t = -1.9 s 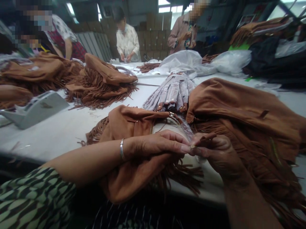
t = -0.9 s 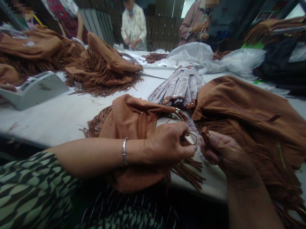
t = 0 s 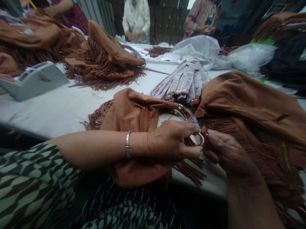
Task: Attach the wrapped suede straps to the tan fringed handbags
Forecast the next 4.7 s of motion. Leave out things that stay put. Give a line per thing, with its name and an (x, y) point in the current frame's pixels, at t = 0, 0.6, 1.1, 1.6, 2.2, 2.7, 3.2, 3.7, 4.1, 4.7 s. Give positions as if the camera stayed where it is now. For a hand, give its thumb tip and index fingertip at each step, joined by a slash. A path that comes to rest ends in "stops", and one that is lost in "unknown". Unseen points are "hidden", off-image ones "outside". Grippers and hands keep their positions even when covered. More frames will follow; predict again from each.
tan fringed suede handbag: (135, 134) (136, 133) (132, 131) (130, 130) (131, 133) (132, 138) (137, 140) (137, 142) (135, 143) (133, 143)
wrapped suede strap: (202, 146) (198, 138) (197, 148) (194, 146) (204, 147) (209, 139) (216, 136) (219, 139) (221, 144) (213, 144)
left hand: (200, 147)/(194, 142) (197, 145)/(193, 139) (196, 146)/(194, 140) (195, 142)/(187, 143) (197, 143)/(196, 143) (188, 133)/(189, 140) (184, 131)/(182, 140) (185, 139)/(182, 148) (185, 141)/(181, 149) (181, 142)/(169, 150)
right hand: (206, 133)/(204, 146) (197, 139)/(196, 138) (194, 135)/(205, 142) (193, 131)/(202, 141) (205, 135)/(203, 146) (197, 133)/(198, 147) (193, 142)/(196, 151) (188, 148)/(195, 157) (187, 152)/(195, 161) (183, 154)/(189, 160)

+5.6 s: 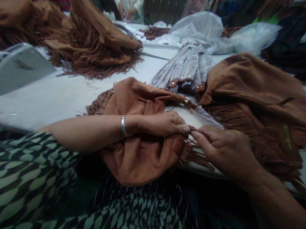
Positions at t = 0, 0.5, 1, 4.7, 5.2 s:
tan fringed suede handbag: (141, 134) (140, 134) (142, 134) (72, 10) (72, 10)
tan fringed suede handbag: (258, 99) (258, 99) (258, 99) (256, 104) outside
wrapped suede strap: (218, 126) (212, 119) (215, 118) outside outside
left hand: (193, 130)/(179, 138) (195, 120)/(190, 133) (202, 123)/(199, 133) (206, 94)/(237, 68) unknown
right hand: (196, 131)/(199, 139) (195, 120)/(209, 133) (213, 125)/(217, 136) (261, 88)/(257, 81) unknown

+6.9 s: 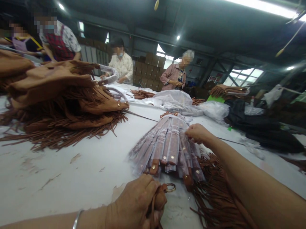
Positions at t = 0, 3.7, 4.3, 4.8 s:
tan fringed suede handbag: (155, 223) hidden outside hidden
wrapped suede strap: (185, 149) hidden outside outside
wrapped suede strap: (185, 149) hidden outside outside
right hand: (183, 134)/(184, 132) outside (176, 212)/outside (207, 224)/outside

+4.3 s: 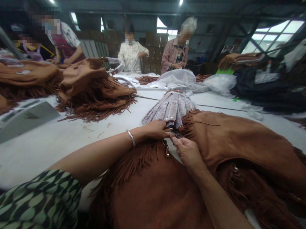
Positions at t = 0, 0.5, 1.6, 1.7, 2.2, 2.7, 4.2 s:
tan fringed suede handbag: (155, 194) (156, 191) (159, 207) (159, 208) (161, 210) (162, 214) (169, 219)
wrapped suede strap: (194, 170) (196, 175) (195, 182) (196, 183) (193, 186) (198, 194) (242, 220)
wrapped suede strap: (194, 170) (196, 175) (195, 182) hidden hidden hidden hidden
left hand: (171, 137)/(164, 134) (168, 135)/(170, 131) (173, 147)/(171, 139) (173, 147)/(170, 139) (174, 148)/(171, 139) (173, 157)/(174, 148) (175, 155)/(171, 149)
right hand: (172, 136)/(178, 147) (185, 132)/(185, 142) (186, 135)/(185, 143) (185, 136)/(185, 144) (176, 143)/(178, 146) (174, 144)/(181, 153) (182, 163)/(188, 168)

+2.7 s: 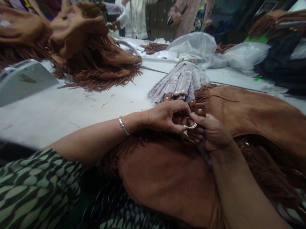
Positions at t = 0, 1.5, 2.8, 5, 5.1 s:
tan fringed suede handbag: (170, 175) (176, 178) (173, 182) (166, 180) (168, 181)
wrapped suede strap: (209, 162) (261, 187) (239, 178) (226, 196) (227, 196)
right hand: (190, 114)/(194, 125) (198, 133)/(200, 140) (193, 133)/(194, 143) (191, 126)/(188, 135) (189, 127)/(190, 136)

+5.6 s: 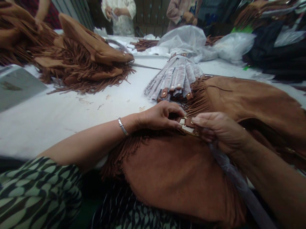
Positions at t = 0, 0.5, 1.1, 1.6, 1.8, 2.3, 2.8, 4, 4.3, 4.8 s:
tan fringed suede handbag: (175, 175) (177, 176) (173, 172) (168, 169) (167, 162) (173, 173) stops
wrapped suede strap: (237, 178) (235, 180) (234, 172) (237, 186) (241, 197) (281, 220) (211, 179) (193, 149) (200, 139) (193, 150)
left hand: (183, 127)/(185, 122) (181, 134)/(187, 131) (186, 113)/(182, 111) (185, 107)/(180, 110) (192, 97)/(182, 105) (230, 146)/(207, 149) (227, 203)/(217, 209) (184, 174)/(188, 191) (200, 150)/(200, 154) unknown
right hand: (189, 120)/(193, 127) (188, 119)/(195, 126) (187, 98)/(196, 104) (252, 184)/(261, 207) (248, 200)/(249, 217) (257, 205)/(263, 209) (206, 135)/(216, 147) (195, 130)/(207, 139) (194, 134)/(201, 143) (178, 182)/(168, 169)

